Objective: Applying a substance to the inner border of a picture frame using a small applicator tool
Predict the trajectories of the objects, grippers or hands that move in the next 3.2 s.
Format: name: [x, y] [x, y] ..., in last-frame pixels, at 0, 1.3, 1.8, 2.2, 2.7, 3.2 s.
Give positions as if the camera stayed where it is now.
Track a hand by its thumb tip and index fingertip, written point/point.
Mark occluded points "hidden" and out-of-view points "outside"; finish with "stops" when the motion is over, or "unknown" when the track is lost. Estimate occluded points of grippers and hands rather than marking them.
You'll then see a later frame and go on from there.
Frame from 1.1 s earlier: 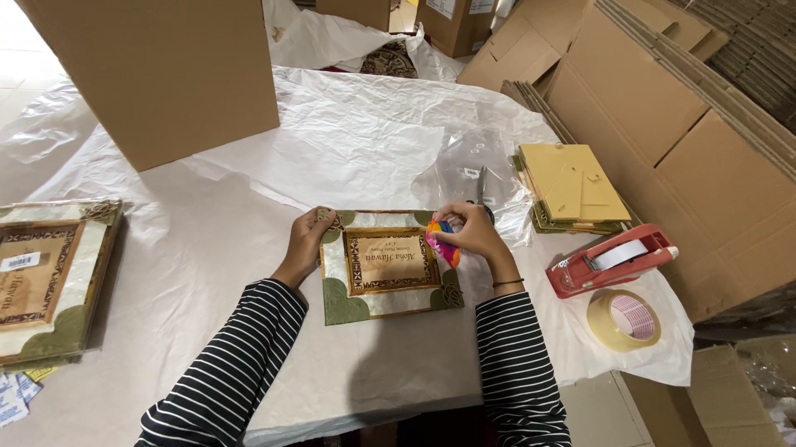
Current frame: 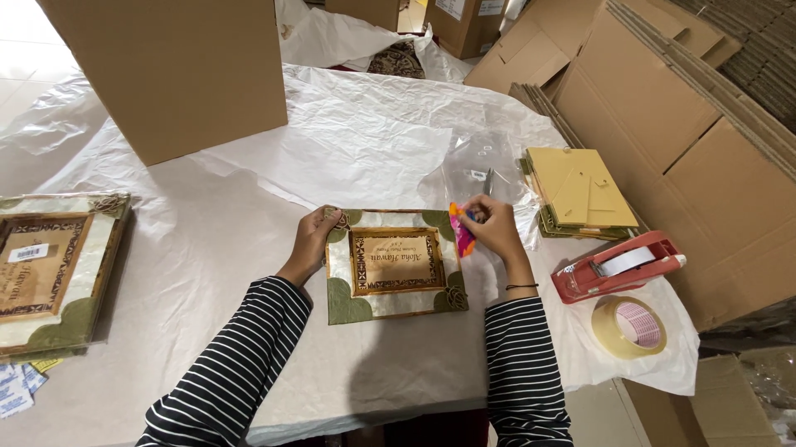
colorful pink, orange and blue cloth applicator: [461, 231] [446, 237] [448, 218] [440, 226] stops
right hand: [458, 221]/[462, 211] [444, 234]/[440, 213] [439, 217]/[445, 206] [434, 233]/[427, 229] [443, 221]/[435, 217] [440, 227]/[433, 223]

